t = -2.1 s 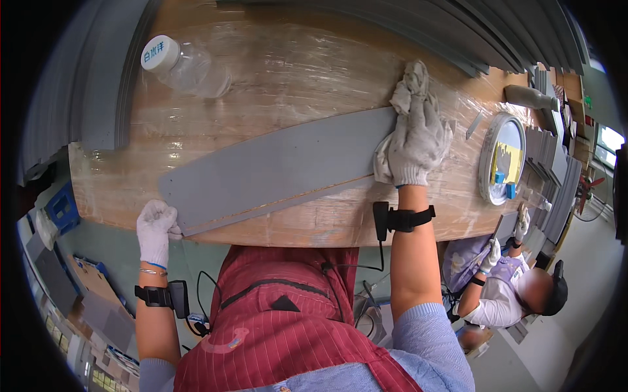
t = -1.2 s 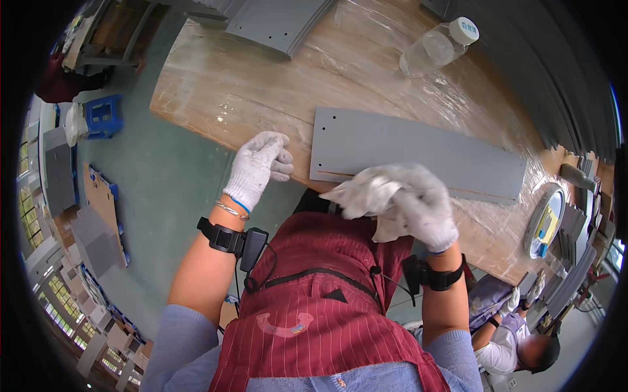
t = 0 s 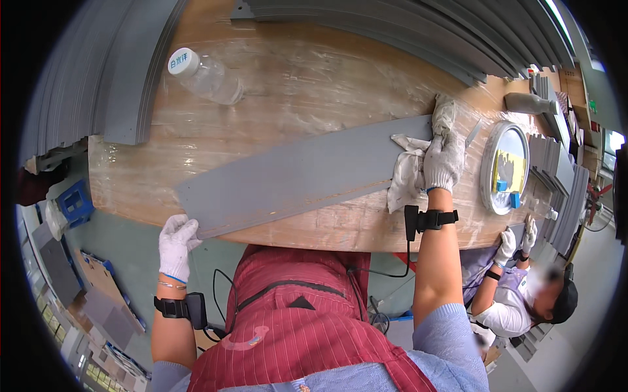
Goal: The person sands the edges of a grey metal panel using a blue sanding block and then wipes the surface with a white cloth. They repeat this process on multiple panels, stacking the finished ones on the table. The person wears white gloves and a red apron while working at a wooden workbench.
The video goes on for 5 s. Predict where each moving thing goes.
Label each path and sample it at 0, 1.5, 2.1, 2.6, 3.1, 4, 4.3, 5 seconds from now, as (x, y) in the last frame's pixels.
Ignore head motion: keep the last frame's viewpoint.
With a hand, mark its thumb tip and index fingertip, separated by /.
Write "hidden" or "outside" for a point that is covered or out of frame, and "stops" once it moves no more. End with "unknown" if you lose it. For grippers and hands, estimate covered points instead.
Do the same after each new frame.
long grey panel: (319, 174) (355, 193) (107, 255) hidden (128, 50) (149, 23) (150, 23) (136, 45)
white cloth: (422, 152) (439, 141) (457, 138) stops
left hand: (193, 222)/(188, 216) (176, 261)/(164, 233) unknown
right hand: (438, 134)/(443, 132) (453, 117)/(456, 108) (397, 213)/(404, 186) outside (163, 42)/(179, 41) (147, 94)/(179, 62) (146, 149)/(158, 131) (390, 137)/(377, 127)

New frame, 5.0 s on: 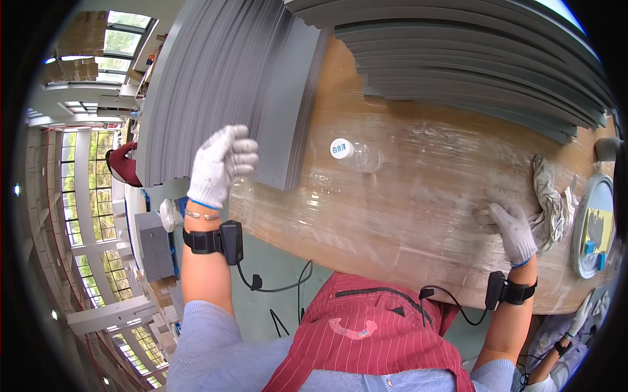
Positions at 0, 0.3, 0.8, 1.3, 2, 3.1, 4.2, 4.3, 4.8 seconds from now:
long grey panel: hidden outside (512, 2) (503, 25) (435, 220) (456, 228) (431, 229) (442, 232) (447, 213)
white cloth: (551, 206) (551, 206) (551, 206) (533, 209) (542, 258) (383, 248) (551, 206) (557, 216) (542, 251)
left hand: (228, 127)/(244, 131) outside (329, 13)/(339, 17) (367, 89)/(380, 71) (324, 223)/(338, 210) (331, 263)/(350, 228) (321, 252)/(329, 233) (322, 250)/(330, 231) (313, 224)/(317, 219)
right hand: (493, 206)/(485, 195) (533, 221)/(526, 211) (532, 222)/(527, 212) (521, 209)/(529, 202) (555, 247)/(556, 229) (328, 238)/(330, 225) (546, 204)/(547, 205) (550, 215)/(551, 217) (531, 250)/(532, 250)

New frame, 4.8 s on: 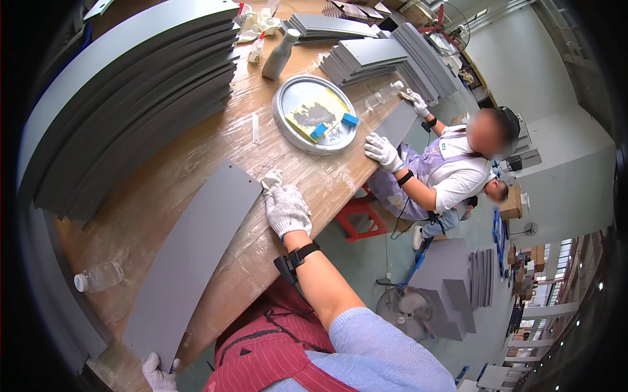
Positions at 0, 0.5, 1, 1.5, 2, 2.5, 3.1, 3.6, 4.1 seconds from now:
long grey panel: (191, 250) (198, 255) (192, 261) (191, 260) (206, 257) (208, 260) (200, 256) (190, 261) (172, 279)
white cloth: (273, 184) (280, 173) (244, 158) (239, 156) (286, 172) (290, 158) (271, 174) (224, 264) (311, 208)
left hand: (149, 353)/(149, 347) (157, 344)/(155, 334) (156, 343)/(156, 335) (157, 345)/(158, 337) (157, 346)/(158, 337) (149, 343)/(158, 339) (148, 340)/(154, 335) (150, 337)/(153, 331) (147, 372)/(133, 357)
right hand: (269, 194)/(275, 192) (273, 175)/(270, 169) (234, 165)/(240, 160) (232, 166)/(235, 162) (279, 176)/(281, 172) (282, 173)/(284, 159) (263, 173)/(264, 162) (217, 280)/(203, 269) (318, 176)/(312, 166)

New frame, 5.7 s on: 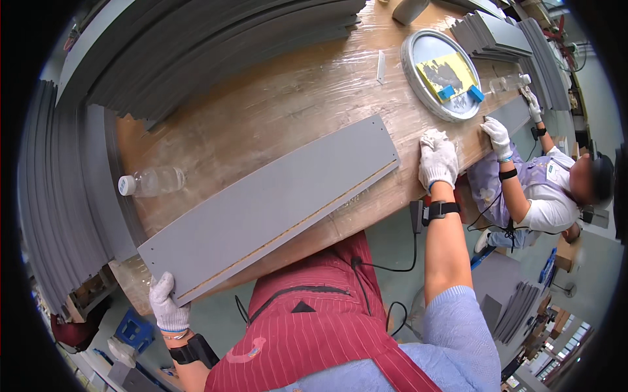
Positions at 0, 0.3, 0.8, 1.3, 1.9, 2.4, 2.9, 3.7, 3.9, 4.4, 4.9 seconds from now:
long grey panel: (275, 204) (266, 208) (266, 207) (260, 211) (250, 222) (239, 231) (225, 242) (230, 240) (229, 242) (228, 225) (245, 221)
white cloth: (432, 142) (405, 143) (400, 143) (385, 141) (331, 161) (309, 164) (250, 171) (255, 164) (237, 176) (217, 247) (293, 168)
left hand: (166, 276)/(165, 257) (159, 282)/(158, 261) (156, 281)/(153, 260) (158, 282)/(154, 261) (163, 292)/(158, 270) (169, 293)/(164, 271) (178, 294)/(173, 276) (181, 292)/(177, 271) (181, 292)/(178, 270) (140, 279)/(163, 256) (140, 271)/(155, 254)
right hand: (412, 139)/(415, 137) (394, 143)/(398, 149) (394, 141)/(400, 141) (374, 146)/(381, 143) (315, 173)/(329, 170) (301, 175)/(309, 171) (243, 182)/(260, 176) (250, 176)/(265, 171) (237, 194)/(248, 185) (195, 289)/(179, 280) (281, 183)/(268, 170)

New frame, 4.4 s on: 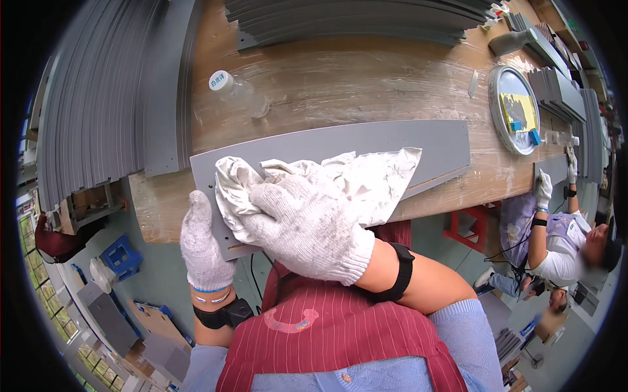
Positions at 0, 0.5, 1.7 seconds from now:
long grey panel: (339, 162) (348, 166) (363, 164)
white cloth: (319, 181) (410, 135) (502, 173)
left hand: (192, 192)/(230, 174) (192, 183)/(215, 171) (232, 181)/(215, 166)
right hand: (267, 222)/(252, 205) (392, 144)/(388, 127) (495, 169)/(501, 163)

